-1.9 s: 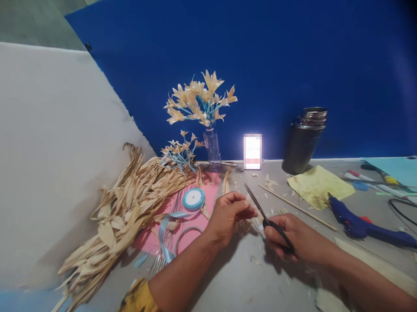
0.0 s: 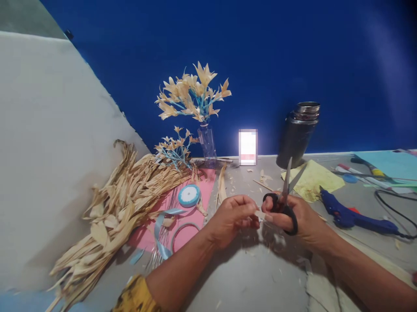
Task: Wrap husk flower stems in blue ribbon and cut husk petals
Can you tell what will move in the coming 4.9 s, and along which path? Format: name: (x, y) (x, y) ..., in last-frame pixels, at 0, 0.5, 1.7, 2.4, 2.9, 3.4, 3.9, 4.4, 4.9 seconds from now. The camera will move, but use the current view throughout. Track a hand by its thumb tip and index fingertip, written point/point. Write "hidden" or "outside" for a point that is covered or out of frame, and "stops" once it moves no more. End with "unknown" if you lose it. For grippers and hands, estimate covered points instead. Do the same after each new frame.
black-handled scissors: (284, 199) (293, 197) (259, 216) (259, 216) (261, 216) (261, 211) (277, 199) (315, 175) (312, 174)
small husk petal: (259, 214) (264, 209) (246, 198) (246, 196) (246, 197) (247, 198) (256, 205) (264, 174) (265, 176)
left hand: (258, 205)/(256, 212) (258, 212)/(257, 210) (250, 201)/(244, 199) (247, 200)/(242, 198) (249, 200)/(243, 198) (251, 200)/(244, 197) (264, 212)/(253, 212) (267, 176)/(264, 177) (251, 199)/(243, 200)
right hand: (261, 213)/(267, 210) (267, 210)/(274, 211) (250, 230)/(263, 240) (250, 233)/(267, 241) (252, 232)/(270, 242) (252, 224)/(268, 235) (259, 213)/(263, 209) (294, 173)/(296, 178) (293, 174)/(294, 178)

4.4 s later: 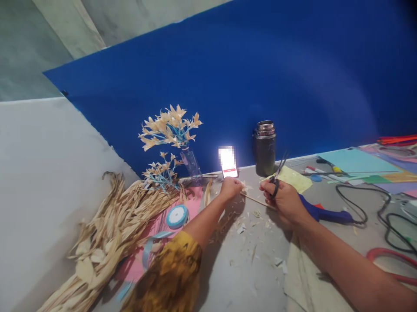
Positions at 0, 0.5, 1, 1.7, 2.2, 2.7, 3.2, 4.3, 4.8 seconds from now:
black-handled scissors: (276, 181) (274, 181) (270, 181) (251, 202) (247, 227) (248, 232) (251, 212) (241, 208) (247, 203)
long corn husk strip: (208, 194) (208, 194) (208, 194) (208, 194) (208, 194) (208, 194) (202, 203) (212, 199) (236, 217)
left hand: (245, 187)/(242, 189) (228, 211)/(221, 213) (209, 233)/(203, 233) (222, 223)/(220, 233) (232, 225)/(233, 229) (229, 227)/(232, 235) (208, 210)/(210, 214) (215, 201)/(215, 206) (235, 218)/(233, 222)
right hand: (259, 183)/(264, 186) (259, 183)/(263, 186) (254, 189)/(260, 191) (239, 215)/(243, 213) (237, 226)/(237, 226) (233, 233)/(238, 237) (239, 221)/(241, 221) (233, 216)/(237, 222) (233, 217)/(237, 213)

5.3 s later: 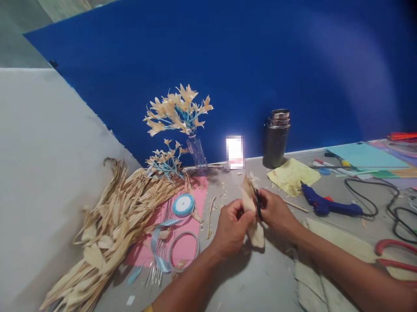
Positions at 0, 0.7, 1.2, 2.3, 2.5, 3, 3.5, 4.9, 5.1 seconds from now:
black-handled scissors: (257, 199) (270, 190) (270, 188) (263, 228) (254, 213) (251, 222) (254, 228) stops
wooden skewer: (290, 204) (290, 204) (290, 204) (290, 204) (290, 204) (290, 204) (273, 196) (242, 203) (245, 195)
long corn husk strip: (251, 211) (260, 196) (254, 215) (237, 194) (235, 196) (240, 194) (237, 200) (268, 229) (261, 212)
left hand: (254, 211)/(252, 216) (254, 207)/(251, 211) (264, 221)/(259, 229) (252, 208)/(255, 217) (239, 199)/(241, 204) (243, 202)/(240, 210) (240, 206)/(238, 211) (251, 207)/(253, 217) (254, 208)/(254, 219)
right hand: (254, 206)/(255, 205) (254, 199)/(256, 197) (256, 194)/(260, 197) (265, 241)/(256, 238) (261, 220)/(262, 224) (261, 232)/(256, 233) (289, 200)/(288, 201) (253, 210)/(244, 204) (260, 205)/(248, 192)

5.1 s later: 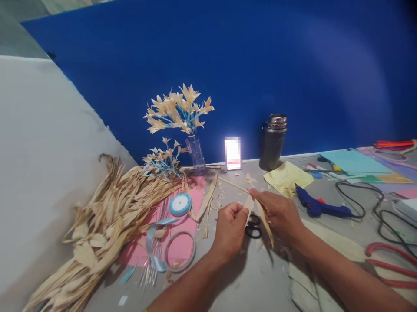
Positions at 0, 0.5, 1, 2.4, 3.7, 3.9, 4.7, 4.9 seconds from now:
wooden skewer: (248, 192) (238, 212) hidden (289, 170) (260, 205) (244, 212) (260, 194) (271, 180)
long corn husk strip: (259, 211) (239, 194) (255, 199) (238, 206) (237, 197) (246, 198) (252, 209) (246, 208)
left hand: (251, 207)/(251, 218) (239, 199)/(237, 209) (251, 210)/(249, 221) (244, 204)/(239, 214) (238, 209)/(233, 208) (245, 211)/(242, 211) (256, 221)/(250, 228) (249, 220)/(246, 225)

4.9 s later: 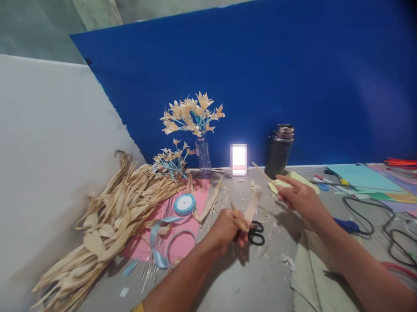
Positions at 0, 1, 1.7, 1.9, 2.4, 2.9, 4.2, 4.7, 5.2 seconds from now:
wooden skewer: (277, 184) (249, 210) (248, 216) (248, 213) (292, 174) (250, 217) hidden (276, 210) hidden
long corn husk strip: (250, 212) (246, 219) (244, 214) (252, 218) (254, 225) (247, 215) (254, 212) (240, 201) (251, 216)
left hand: (252, 224)/(249, 229) (256, 219)/(251, 230) (252, 215)/(248, 225) (256, 219)/(255, 230) (260, 220)/(257, 232) (255, 215)/(252, 228) (259, 220)/(255, 232) (251, 203)/(246, 203) (250, 210)/(247, 205)
right hand: (274, 187)/(272, 179) (255, 214)/(251, 221) (248, 215)/(241, 204) (251, 214)/(248, 228) (286, 179)/(279, 181) (250, 216)/(242, 210) unknown

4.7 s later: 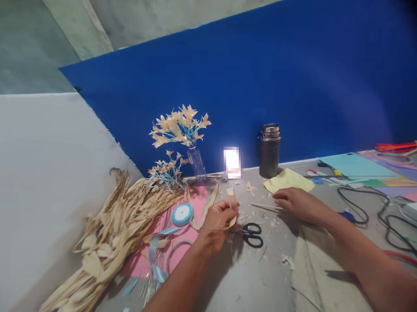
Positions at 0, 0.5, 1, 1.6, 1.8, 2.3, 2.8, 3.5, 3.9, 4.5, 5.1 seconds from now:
black-handled scissors: (249, 234) (249, 234) (251, 235) (245, 222) (244, 212) (246, 226) (247, 212) (246, 231) (247, 231) (250, 234) (255, 213)
wooden skewer: (272, 209) hidden hidden (278, 216) stops
long corn husk strip: (233, 205) (245, 220) (224, 196) (198, 193) (200, 196) (214, 215) (211, 217) (217, 217) (214, 218) (222, 257) (222, 257)
short husk piece: hidden hidden hidden hidden hidden hidden hidden hidden hidden (221, 206) (242, 221)
left hand: (243, 205)/(239, 206) (242, 213)/(241, 208) (232, 205)/(230, 199) (201, 203)/(200, 204) (202, 204)/(198, 208) (216, 216)/(216, 217) (221, 210)/(220, 216) (229, 214)/(222, 217) (216, 201)/(223, 210) (227, 208)/(224, 215) (243, 221)/(237, 229)
right hand: (273, 199)/(272, 203) (253, 205)/(248, 206) (252, 219)/(252, 220) (248, 226)/(250, 231) (245, 232)/(245, 228) (246, 242)/(259, 241) (245, 228)/(242, 225) (245, 247)/(253, 247) (244, 245)/(258, 245) (253, 243)/(264, 245) (246, 224)/(247, 220)

